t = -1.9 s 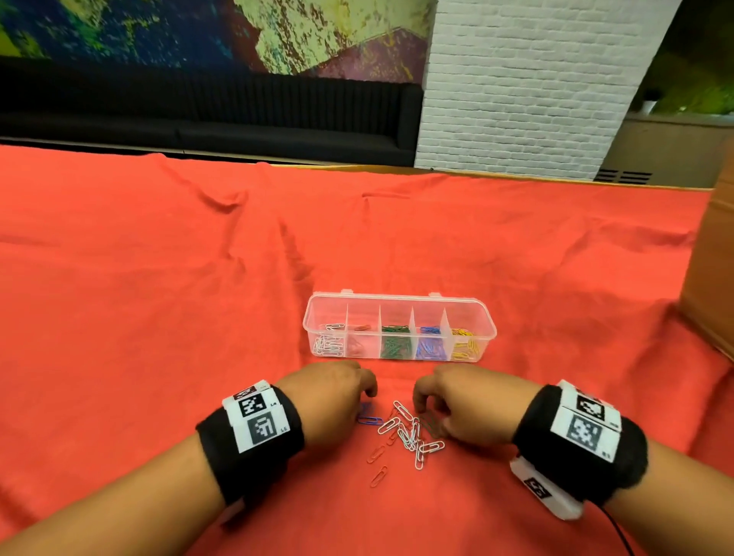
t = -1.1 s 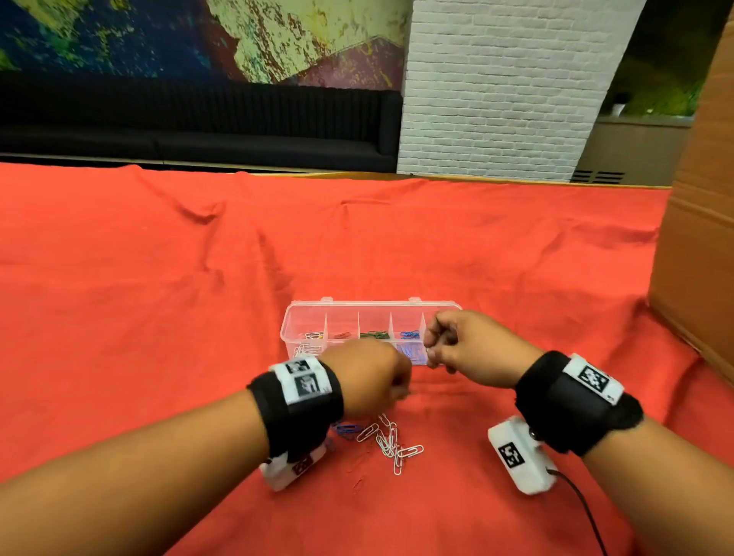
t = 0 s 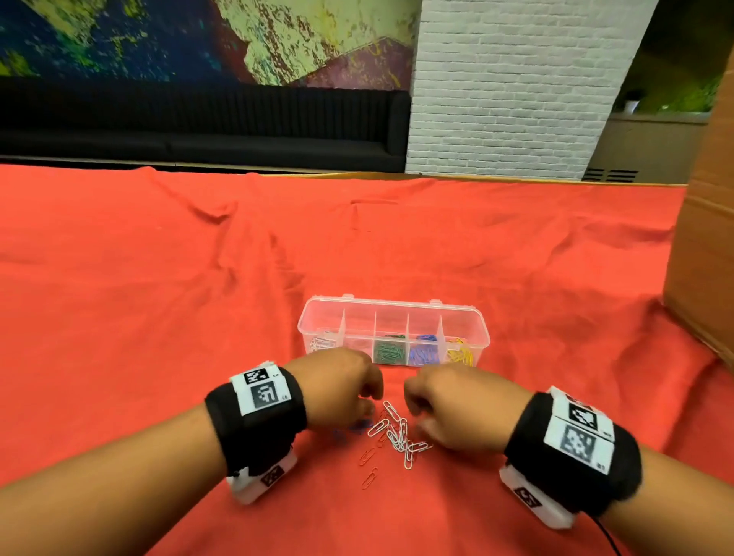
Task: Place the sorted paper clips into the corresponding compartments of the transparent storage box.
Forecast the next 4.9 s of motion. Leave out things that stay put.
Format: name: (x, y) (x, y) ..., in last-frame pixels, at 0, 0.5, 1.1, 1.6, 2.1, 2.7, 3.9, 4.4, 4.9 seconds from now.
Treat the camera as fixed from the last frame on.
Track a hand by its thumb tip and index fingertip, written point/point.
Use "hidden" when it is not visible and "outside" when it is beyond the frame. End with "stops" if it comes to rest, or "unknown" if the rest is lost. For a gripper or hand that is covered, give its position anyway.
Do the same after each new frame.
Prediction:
blue paper clip: hidden hidden hidden hidden hidden hidden (430, 296) (408, 281) (408, 281)
white paper clip: (420, 446) (427, 419) hidden hidden hidden hidden hidden hidden hidden
white paper clip: (378, 428) (376, 421) (372, 413) hidden hidden hidden hidden hidden hidden
bunch of blue paper clips: (357, 428) (357, 428) (357, 428) (357, 428) (357, 428) (334, 419) (417, 316) hidden hidden
left hand: (371, 405)/(378, 395) (381, 425)/(373, 418) (365, 408)/(360, 410) (333, 310)/(322, 309) (342, 437)/(348, 398) (328, 408)/(328, 407) (413, 317)/(412, 314) (344, 427)/(338, 410) (375, 324)/(377, 327)
right hand: (415, 430)/(415, 411) (437, 426)/(427, 410) (401, 379)/(396, 384) (389, 391)/(394, 396) (322, 313)/(322, 286) (362, 435)/(354, 426) (439, 289)/(432, 280) (381, 413)/(375, 410) (421, 329)/(419, 329)

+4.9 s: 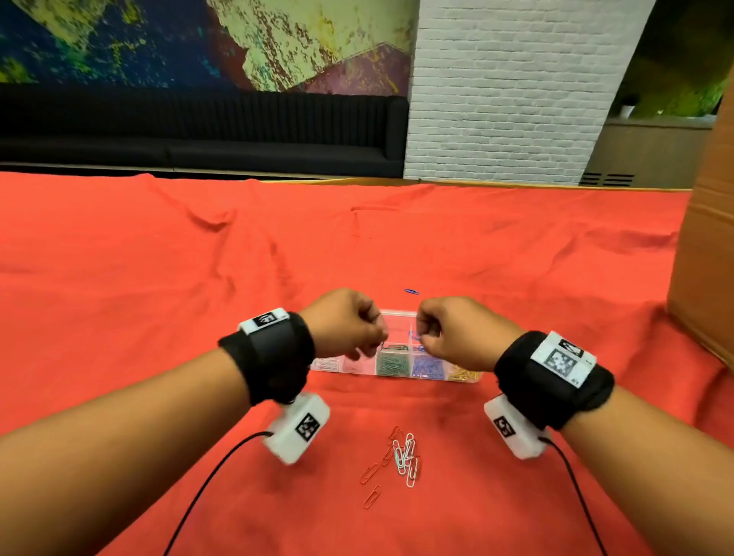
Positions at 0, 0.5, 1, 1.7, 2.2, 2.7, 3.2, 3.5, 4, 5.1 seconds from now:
blue paper clip: (411, 291) (411, 291) (406, 288) (416, 301) (423, 311) (422, 326) (421, 347) hidden hidden hidden
left hand: (379, 335)/(381, 339) (376, 350)/(350, 305) (363, 355)/(348, 320) (368, 359)/(350, 323) (369, 358)/(350, 324) (357, 374)/(341, 369) (355, 374)/(336, 364) (387, 441)/(379, 416) (389, 465)/(398, 443) (343, 467)/(346, 442)
right hand: (426, 340)/(424, 340) (451, 282)/(448, 289) (424, 306)/(421, 301) (435, 306)/(433, 316) (436, 300)/(435, 304) (432, 306)/(433, 314) (424, 345)/(443, 347) (432, 451)/(412, 442) (444, 460)/(442, 455) (375, 381)/(379, 371)

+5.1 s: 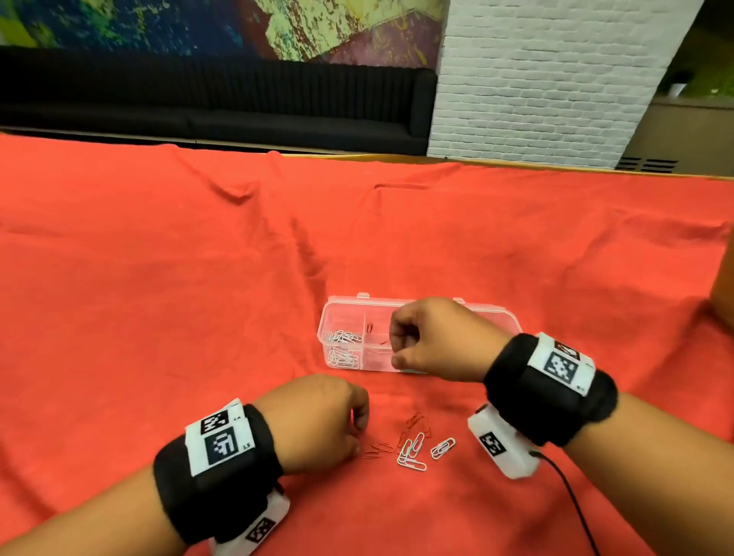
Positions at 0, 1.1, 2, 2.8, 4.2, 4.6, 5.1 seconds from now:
bunch of white paper clips: (415, 452) (415, 452) (415, 452) (419, 433) (416, 464) hidden hidden
left hand: (361, 442)/(365, 419) (377, 311)/(370, 319) (385, 399)/(370, 383) (408, 478)/(394, 437) (347, 310)/(351, 300) (322, 326)/(320, 328) (305, 284)/(310, 283)
right hand: (396, 362)/(400, 351) (406, 330)/(399, 323) (442, 425)/(429, 420) (431, 432)/(425, 429) (433, 457)/(415, 455) (377, 328)/(371, 324) (519, 300)/(508, 295)

